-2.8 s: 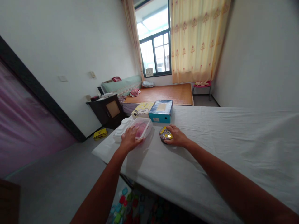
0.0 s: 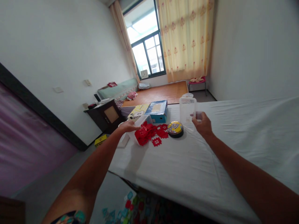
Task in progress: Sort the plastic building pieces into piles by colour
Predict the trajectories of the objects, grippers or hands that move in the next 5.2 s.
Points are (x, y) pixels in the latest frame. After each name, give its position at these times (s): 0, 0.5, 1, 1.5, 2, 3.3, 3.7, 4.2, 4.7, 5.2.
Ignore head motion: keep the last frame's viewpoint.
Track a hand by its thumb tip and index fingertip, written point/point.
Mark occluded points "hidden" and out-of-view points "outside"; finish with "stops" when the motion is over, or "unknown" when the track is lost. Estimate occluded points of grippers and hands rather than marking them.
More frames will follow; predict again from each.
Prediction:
clear plastic container: (142, 129) (140, 114) (203, 148) (206, 143) (205, 142) hidden (185, 107) stops
clear plastic lid: (188, 112) (189, 112) (225, 105) (206, 131) (206, 132) hidden (185, 102) stops
small white box: (123, 142) (123, 142) (123, 142) (123, 142) (123, 142) (124, 139) (124, 138) (131, 140) (134, 119) (137, 116)
white moulded plastic insert: (120, 130) (120, 130) (120, 130) (120, 130) (120, 130) (121, 132) (120, 131) (140, 126) (172, 113) (176, 109)
blue plastic building pieces: hidden hidden hidden hidden hidden hidden hidden (130, 138) (139, 127) (152, 131)
left hand: (142, 128)/(135, 129) (137, 124)/(131, 113) (189, 141)/(189, 149) (188, 134)/(190, 136) (194, 140)/(187, 132) (124, 142)/(112, 136) (123, 143)/(112, 134) (133, 144)/(124, 130) (133, 136)/(135, 122) (135, 133)/(142, 120)
right hand: (193, 118)/(194, 115) (195, 117)/(196, 114) (240, 107)/(234, 110) (217, 128)/(216, 125) (213, 137)/(219, 130) unknown

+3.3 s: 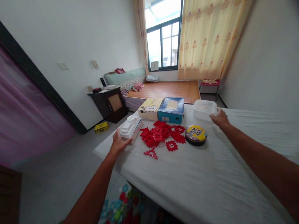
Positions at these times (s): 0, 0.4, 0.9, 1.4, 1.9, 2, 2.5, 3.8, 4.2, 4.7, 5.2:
small white box: (132, 133) (134, 133) (145, 139) (151, 114) (155, 111) (151, 112) (161, 122) (210, 135) (236, 116) stops
white moulded plastic insert: (129, 125) (131, 125) (158, 125) (200, 115) (208, 111) (207, 111) (217, 109) (218, 134) (241, 111) (235, 113) (235, 113)
blue plastic building pieces: hidden hidden (141, 135) (152, 124) (168, 131) stops
left hand: (132, 137)/(119, 128) (133, 139)/(121, 126) (146, 144)/(138, 125) (146, 134)/(152, 118) (150, 131)/(162, 118) (146, 131)/(159, 118) (156, 136)/(148, 111) (209, 156)/(191, 125) (174, 135)/(172, 123) (160, 119)/(158, 112) (147, 125)/(147, 119)

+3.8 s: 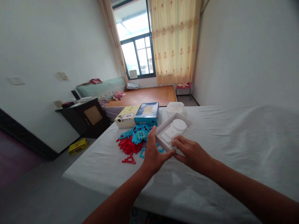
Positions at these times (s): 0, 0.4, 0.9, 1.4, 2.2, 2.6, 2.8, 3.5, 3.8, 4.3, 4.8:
small white box: (174, 132) (197, 112) stops
white moulded plastic insert: (174, 130) (198, 108) (194, 109) stops
teal shoebox: (146, 121) (146, 121) (146, 121) (146, 121) (150, 117) (150, 114) (148, 107) (139, 106) (137, 111) (132, 116) (134, 109)
blue shoebox lid: (148, 110) (148, 110) (148, 110) (147, 109) (188, 109) (188, 111) (188, 111) (184, 116) stops
lime green plastic building pieces: hidden hidden hidden hidden (153, 114) (152, 115) (148, 113) (138, 122) (138, 127) (142, 138) (146, 133)
left hand: (172, 149)/(156, 127) (146, 138)/(144, 128) (135, 126)/(133, 120) (123, 134)/(124, 128) (152, 111)/(152, 113) (156, 109)/(155, 110) (152, 103)/(152, 106) (135, 108)/(134, 110) (136, 115)/(132, 117) (127, 122)/(123, 123) (125, 115)/(123, 118)
right hand: (174, 150)/(172, 147) (199, 117)/(200, 115) (163, 114)/(165, 111) (153, 109)/(156, 108) (197, 116)/(194, 113) (197, 116)/(195, 112) (197, 117)/(195, 113) (194, 122)/(193, 116) stops

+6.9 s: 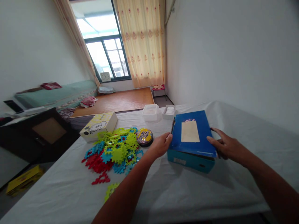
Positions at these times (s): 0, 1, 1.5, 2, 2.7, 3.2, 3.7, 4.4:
yellow patterned round tin lid: (144, 136) (144, 136) (144, 136) (144, 136) (144, 136) (128, 134) (140, 128) (140, 124)
black round tin base: (146, 144) (146, 144) (146, 144) (146, 144) (146, 144) (128, 141) (108, 138) (106, 133)
teal shoebox: (191, 159) (199, 133) (180, 118) (175, 118) (166, 118) stops
blue shoebox lid: (192, 133) (197, 116) (177, 106) (172, 107) (165, 108) stops
white plastic building pieces: hidden hidden hidden hidden hidden hidden (123, 139) (130, 141)
left hand: (173, 135)/(174, 140) (180, 127)/(180, 121) (151, 162)/(157, 156) (115, 156)/(120, 153) (129, 186)/(136, 168) (126, 143)/(121, 131) (111, 137)/(105, 127) (111, 137)/(103, 123)
right hand: (208, 140)/(210, 130) (209, 123)/(209, 118) (186, 109)/(184, 109) unknown

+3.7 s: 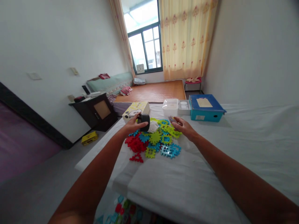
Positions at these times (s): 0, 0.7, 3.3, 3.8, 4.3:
yellow patterned round tin lid: (174, 121) (176, 117) (227, 108) stops
black round tin base: (144, 123) (143, 118) (226, 114) stops
white plastic building pieces: (153, 127) (161, 130) stops
left hand: (148, 122)/(142, 112) (149, 123)/(142, 109) (129, 116)/(131, 118) (130, 115)/(131, 117) (128, 117)/(129, 116)

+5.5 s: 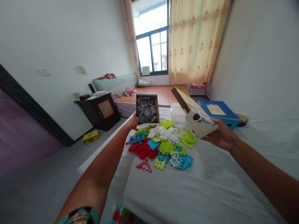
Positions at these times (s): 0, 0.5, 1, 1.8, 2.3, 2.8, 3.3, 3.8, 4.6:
yellow Mickey Mouse box lid: (195, 115) (207, 125) (209, 126) (207, 127) (206, 128) (206, 128) (208, 127) (219, 118) (214, 127)
white cardboard shoebox: (147, 110) hidden hidden (145, 105) (157, 101) (155, 107) (153, 113) (152, 102) (187, 124)
grey plastic building pieces: (147, 111) hidden hidden (158, 125) (166, 129) (173, 141) stops
right hand: (209, 120)/(199, 119) (224, 133)/(215, 128) (225, 135)/(216, 131) (225, 136)/(216, 132) (224, 138)/(215, 134) (224, 137)/(215, 133) (226, 136)/(218, 132) (235, 131)/(224, 126) (247, 138)/(231, 130)

